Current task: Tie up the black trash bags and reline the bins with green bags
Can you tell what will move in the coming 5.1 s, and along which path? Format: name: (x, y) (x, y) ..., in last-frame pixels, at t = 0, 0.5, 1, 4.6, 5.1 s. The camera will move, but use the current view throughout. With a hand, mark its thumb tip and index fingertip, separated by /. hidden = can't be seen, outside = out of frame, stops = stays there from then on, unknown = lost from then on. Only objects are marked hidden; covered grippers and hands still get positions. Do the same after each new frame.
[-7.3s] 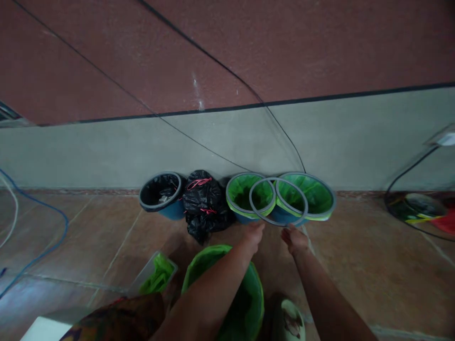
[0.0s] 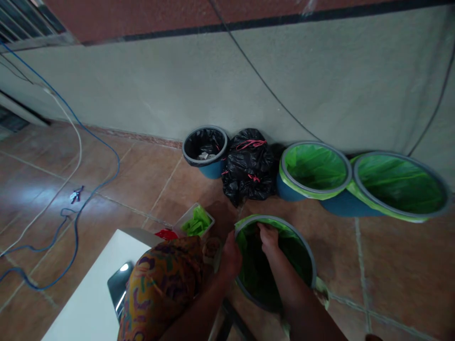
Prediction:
left hand: (237, 244)/(239, 231) (236, 245)/(240, 233) (236, 245)/(238, 232) (237, 259)/(235, 241) (235, 250)/(232, 238)
right hand: (258, 222)/(258, 226) (262, 224)/(263, 226) (275, 235)/(273, 235) unknown

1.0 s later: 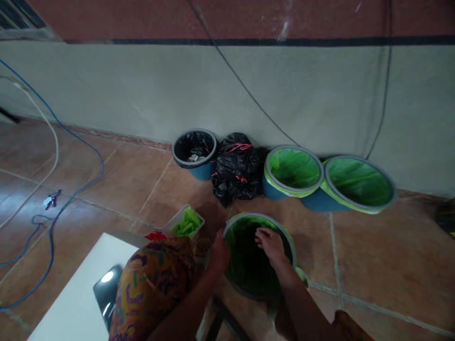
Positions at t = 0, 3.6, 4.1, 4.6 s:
left hand: (226, 242)/(228, 229) (227, 254)/(225, 238) (225, 247)/(222, 235) (227, 249)/(225, 238)

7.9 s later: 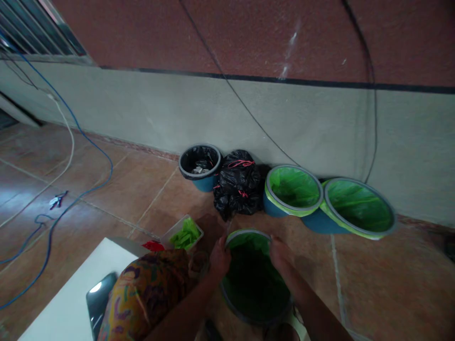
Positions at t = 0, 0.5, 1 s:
right hand: (272, 244)/(269, 239) (278, 267)/(284, 257) (265, 249)/(265, 235)

